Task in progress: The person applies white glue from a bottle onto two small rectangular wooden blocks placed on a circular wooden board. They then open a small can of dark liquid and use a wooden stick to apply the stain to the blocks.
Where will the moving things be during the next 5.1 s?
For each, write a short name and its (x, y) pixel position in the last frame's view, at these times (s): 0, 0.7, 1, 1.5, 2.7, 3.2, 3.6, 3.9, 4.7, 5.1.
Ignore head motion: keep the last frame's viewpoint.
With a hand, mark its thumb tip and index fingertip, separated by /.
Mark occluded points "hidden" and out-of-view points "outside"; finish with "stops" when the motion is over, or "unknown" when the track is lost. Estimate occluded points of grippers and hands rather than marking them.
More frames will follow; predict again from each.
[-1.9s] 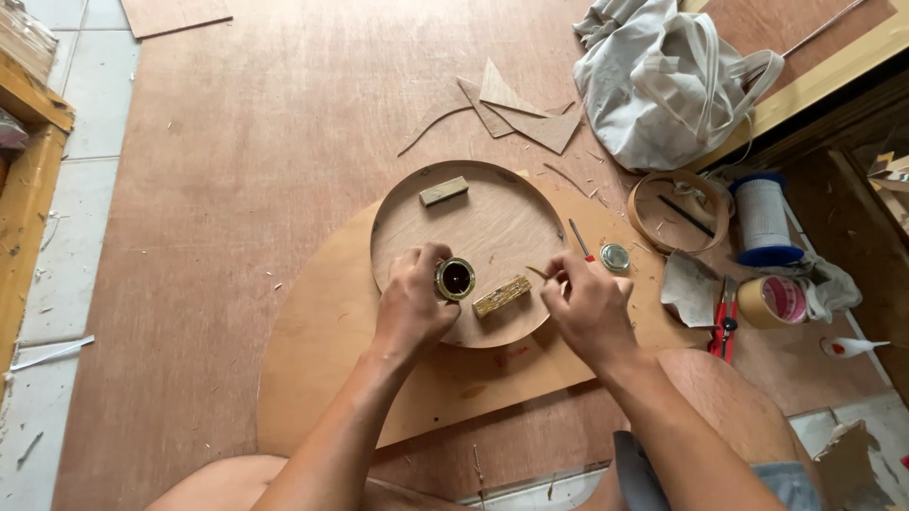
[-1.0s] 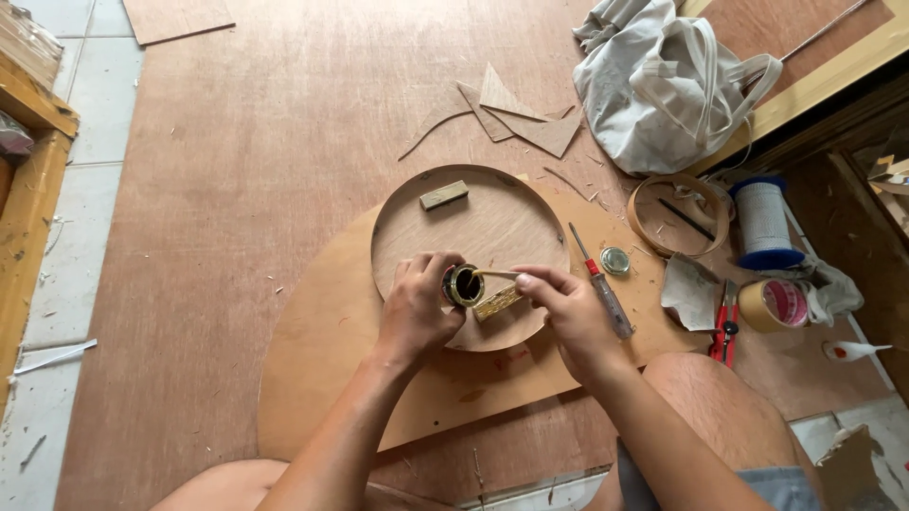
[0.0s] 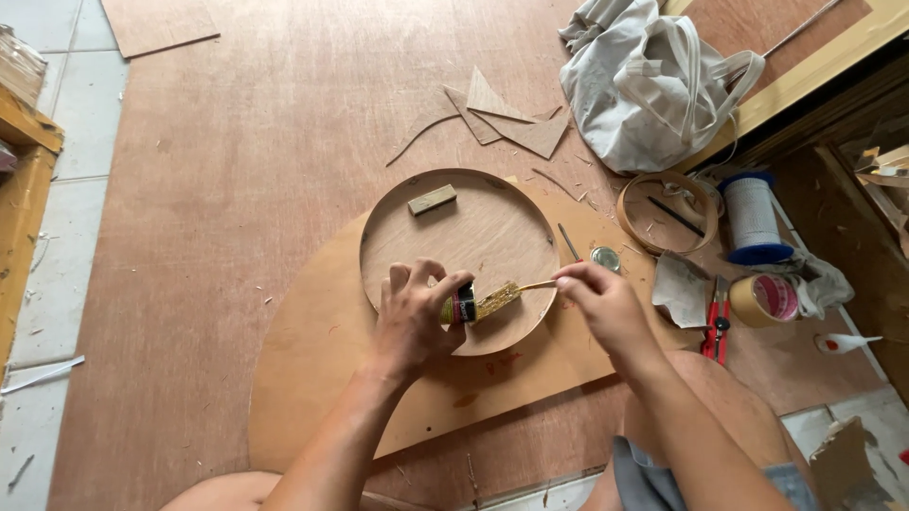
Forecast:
small open can: (456, 305) (458, 295) (450, 287) (434, 283) stops
thin wooden stick: (538, 285) (525, 303) (495, 315) (509, 307) (522, 309) (528, 301) (514, 306) (507, 310) (487, 319) (478, 327)
left hand: (450, 328)/(466, 280) (450, 322)/(466, 271) (439, 316)/(464, 268) (433, 309)/(429, 266) (415, 313)/(416, 264) stops
right hand: (557, 284)/(552, 274) (534, 315)/(538, 315) (504, 323)/(503, 317) (522, 322)/(521, 321) (537, 323)/(536, 328) (537, 313)/(538, 313) (523, 319)/(524, 320) (534, 312)/(536, 312) (495, 337)/(499, 336) (491, 341)/(494, 340)

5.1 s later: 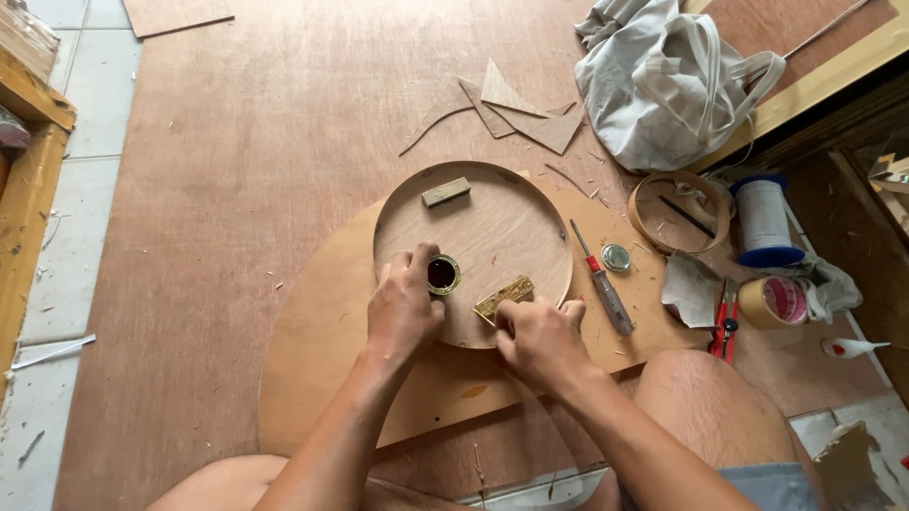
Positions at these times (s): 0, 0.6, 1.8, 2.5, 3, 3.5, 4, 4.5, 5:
small open can: (440, 274) (442, 277) (446, 296) (451, 284) (429, 252) (426, 249) (429, 251) (408, 252) (411, 263)
thin wooden stick: (487, 319) (511, 301) (561, 263) (519, 238) (479, 214) (475, 196) (480, 193) (519, 162) (456, 267)
round rimmed wooden tray: (473, 255) (476, 246) (483, 336) stops
left hand: (427, 304)/(435, 254) (440, 304)/(436, 258) (442, 337)/(442, 281) (443, 310)/(447, 265) (436, 277)/(425, 237) (431, 271)/(422, 233) (432, 274)/(424, 236) (408, 276)/(410, 233) (405, 286)/(416, 243)
right hand: (500, 333)/(502, 332) (521, 316)/(522, 316) (559, 291)/(565, 291) (473, 281)/(469, 284) (507, 220)/(499, 206) (500, 201)/(494, 192) (508, 199)/(499, 189) (548, 178)/(535, 170) (469, 273)/(472, 269)

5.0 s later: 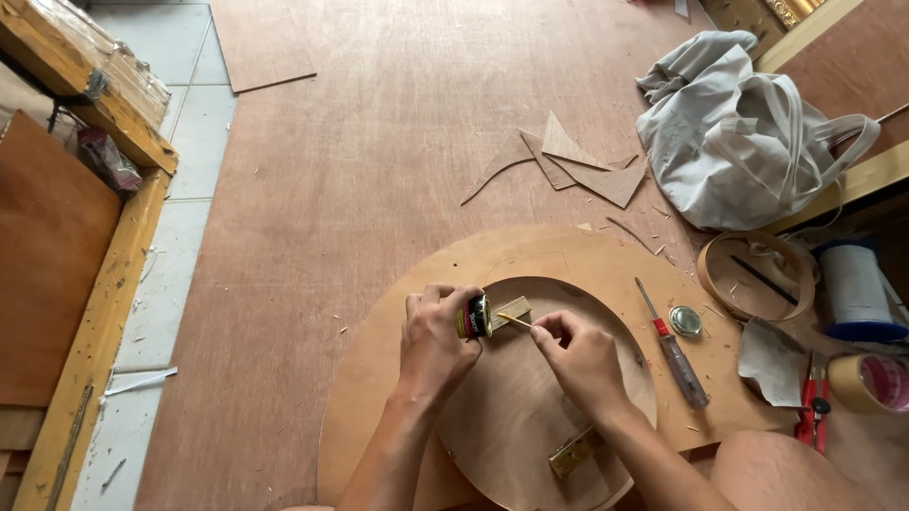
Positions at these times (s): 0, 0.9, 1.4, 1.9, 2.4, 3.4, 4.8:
thin wooden stick: (517, 322) (494, 337) (495, 335) (510, 329) (522, 323) (518, 327) (532, 312)
left hand: (465, 340)/(479, 297) (459, 347)/(454, 301) (462, 352)/(458, 306) stops
right hand: (530, 330)/(532, 325) (502, 349)/(511, 351) (504, 344)/(510, 344) (514, 341)/(521, 342) (528, 339)/(534, 343) (523, 345)/(529, 347) (537, 327)/(541, 327)

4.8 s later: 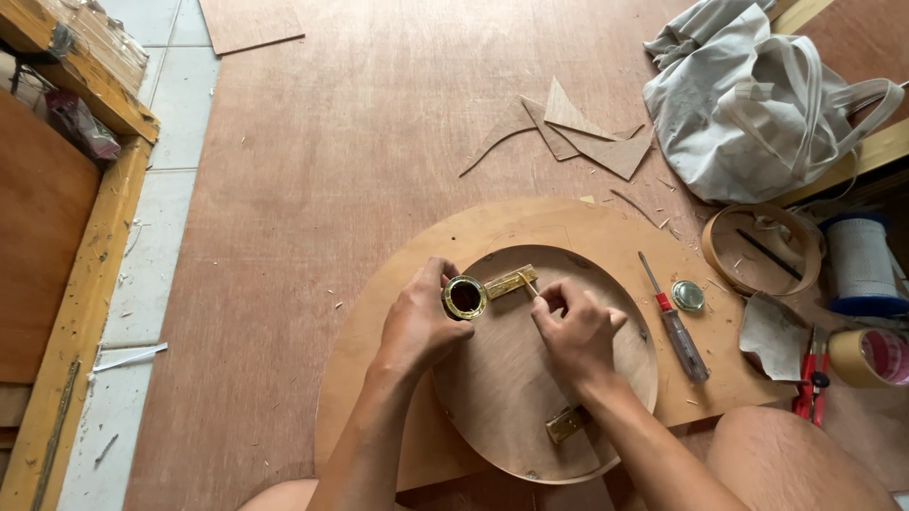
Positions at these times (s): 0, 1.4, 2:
small open can: (463, 298) (473, 287) (483, 288)
thin wooden stick: (531, 287) (542, 274) (517, 272)
left hand: (461, 330)/(457, 284) (459, 317)/(480, 268) (469, 316)/(485, 272)
right hand: (537, 302)/(541, 302) (564, 287)/(561, 280) (545, 281)/(542, 287)

